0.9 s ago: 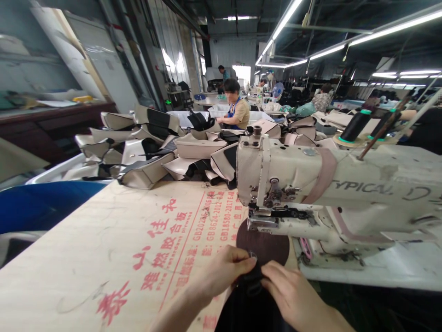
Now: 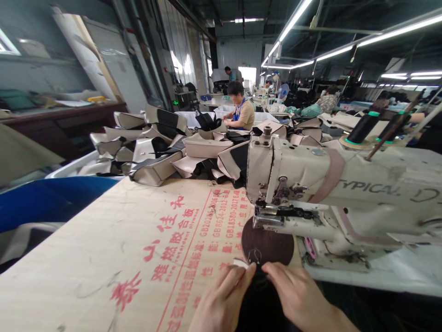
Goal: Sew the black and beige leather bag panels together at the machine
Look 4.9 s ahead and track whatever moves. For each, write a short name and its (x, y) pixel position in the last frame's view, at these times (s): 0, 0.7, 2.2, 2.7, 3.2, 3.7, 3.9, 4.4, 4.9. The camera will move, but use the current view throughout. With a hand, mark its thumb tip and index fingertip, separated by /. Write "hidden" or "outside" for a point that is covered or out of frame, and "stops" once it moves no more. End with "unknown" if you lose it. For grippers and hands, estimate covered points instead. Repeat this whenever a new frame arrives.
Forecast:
black and beige leather bag panel: (258, 302) (258, 305) (229, 241) (215, 250) (216, 247) (218, 250) stops
left hand: (236, 293)/(258, 269) (247, 274)/(258, 269) unknown
right hand: (277, 279)/(260, 273) (269, 272)/(259, 276) (254, 216)/(248, 221) (256, 219)/(249, 226) unknown

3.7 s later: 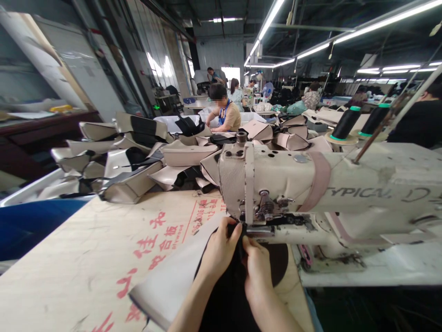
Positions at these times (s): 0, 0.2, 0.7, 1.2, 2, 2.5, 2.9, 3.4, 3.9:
black and beige leather bag panel: (202, 284) (203, 287) (201, 285) (202, 283) (203, 281) (203, 279) (203, 280) (201, 278) (203, 271)
left hand: (239, 227)/(237, 227) (239, 226)/(236, 227) (238, 225)/(235, 228) (239, 225)/(235, 226) (238, 222)/(234, 226) (238, 221)/(235, 223) (239, 223)/(234, 227) (238, 220)/(234, 223) (239, 214)/(237, 216)
right hand: (243, 236)/(238, 238) (244, 235)/(239, 237) (243, 235)/(239, 238) (244, 234)/(240, 237) (303, 245)/(299, 241) (390, 259)/(397, 238) (377, 270)/(384, 252) (391, 258)/(397, 239) (394, 257)/(398, 236)

